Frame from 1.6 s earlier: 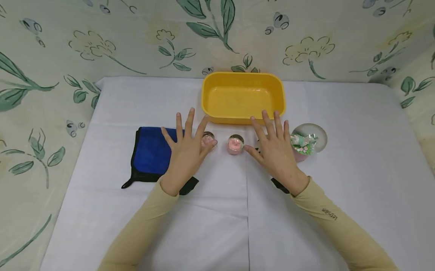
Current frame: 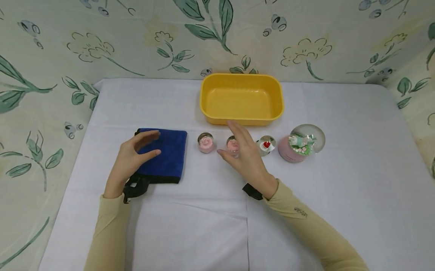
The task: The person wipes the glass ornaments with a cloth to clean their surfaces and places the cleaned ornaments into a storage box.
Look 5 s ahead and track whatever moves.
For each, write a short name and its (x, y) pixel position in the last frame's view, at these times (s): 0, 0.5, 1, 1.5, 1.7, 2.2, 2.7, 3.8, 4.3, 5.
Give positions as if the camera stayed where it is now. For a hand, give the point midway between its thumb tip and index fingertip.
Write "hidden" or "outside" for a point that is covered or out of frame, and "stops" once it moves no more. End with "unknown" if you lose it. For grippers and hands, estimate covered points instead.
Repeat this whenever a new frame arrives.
blue cloth with black trim: (158, 155) (158, 155) (158, 155) (159, 156) (160, 155) (160, 156) (168, 148) (210, 143) (215, 143) (228, 150)
small snow globe with pink base: (206, 142) (206, 142) (206, 142) (206, 143) (205, 144) (203, 146) (204, 149) (243, 139) (242, 141) (244, 144)
left hand: (161, 142) (168, 146) (173, 152) (174, 154) (174, 155) (173, 155) (174, 145) (204, 137) (207, 135) (230, 144)
right hand: (227, 137) (216, 139) (209, 139) (207, 142) (207, 144) (206, 148) (207, 151) (247, 141) (252, 142) (252, 144)

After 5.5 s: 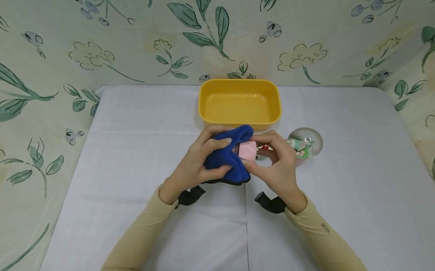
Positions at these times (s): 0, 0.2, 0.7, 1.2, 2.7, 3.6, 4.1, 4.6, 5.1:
left hand: (235, 156) (238, 158) (227, 146) (234, 154) (234, 155) (233, 154) (229, 149) (234, 155) (231, 151)
right hand: (250, 149) (250, 150) (249, 150) (252, 159) (254, 153) (251, 153) (250, 157) stops

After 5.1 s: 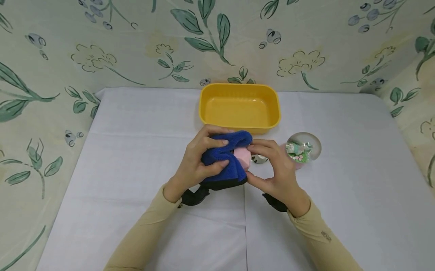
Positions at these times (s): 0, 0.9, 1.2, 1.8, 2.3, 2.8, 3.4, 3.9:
blue cloth with black trim: (224, 160) (223, 162) (221, 161) (228, 163) (222, 161) (226, 166) (232, 166) (233, 161)
small snow globe with pink base: (239, 157) (239, 157) (237, 158) (243, 159) (237, 156) (243, 164) (248, 162) (248, 155)
left hand: (232, 153) (230, 152) (227, 148) (236, 158) (228, 148) (235, 161) (243, 166) (241, 162)

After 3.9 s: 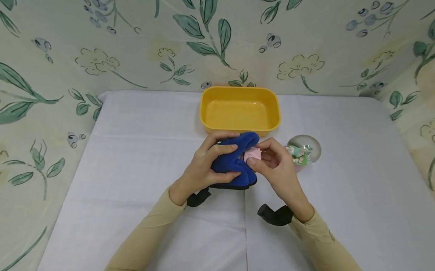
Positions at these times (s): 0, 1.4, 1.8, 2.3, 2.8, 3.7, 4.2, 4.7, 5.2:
blue cloth with black trim: (233, 162) (223, 153) (222, 155) (226, 157) (223, 158) (236, 157) (229, 158) stops
small snow globe with pink base: (248, 156) (264, 147) (269, 147) (258, 149) (249, 157) (253, 155) (248, 153) stops
left hand: (241, 162) (226, 151) (227, 152) (230, 151) (230, 149) (247, 163) (239, 153) (244, 159) (239, 158)
right hand: (254, 155) (269, 145) (273, 144) (265, 149) (259, 163) (261, 152) (260, 153) (260, 156) (259, 151)

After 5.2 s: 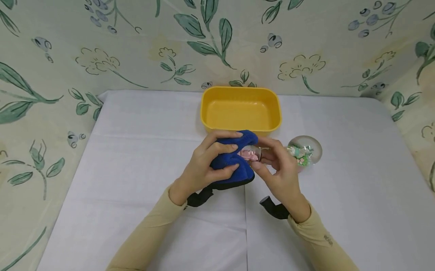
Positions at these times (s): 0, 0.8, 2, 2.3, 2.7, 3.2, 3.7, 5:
left hand: (240, 159) (243, 159) (238, 156) (231, 149) (239, 157) (235, 151) (236, 154) (236, 155)
right hand: (260, 151) (261, 155) (257, 156) (254, 159) (258, 159) (259, 154) (257, 161) (257, 161)

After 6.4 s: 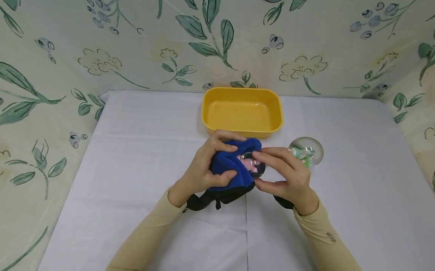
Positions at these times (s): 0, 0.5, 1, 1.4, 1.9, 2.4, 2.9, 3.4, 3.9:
blue cloth with black trim: (231, 169) (239, 167) (242, 162) (237, 157) (234, 157) (225, 153) (218, 153) (214, 157) (213, 160)
small snow globe with pink base: (250, 163) (255, 163) (257, 158) (254, 154) (254, 152) (255, 147) (259, 140) (255, 123) (241, 108)
left hand: (239, 161) (248, 168) (251, 170) (246, 163) (242, 160) (231, 150) (226, 149) (221, 152) (222, 155)
right hand: (258, 168) (265, 166) (263, 158) (255, 151) (261, 148) (264, 141) (267, 132) (260, 115) (245, 99)

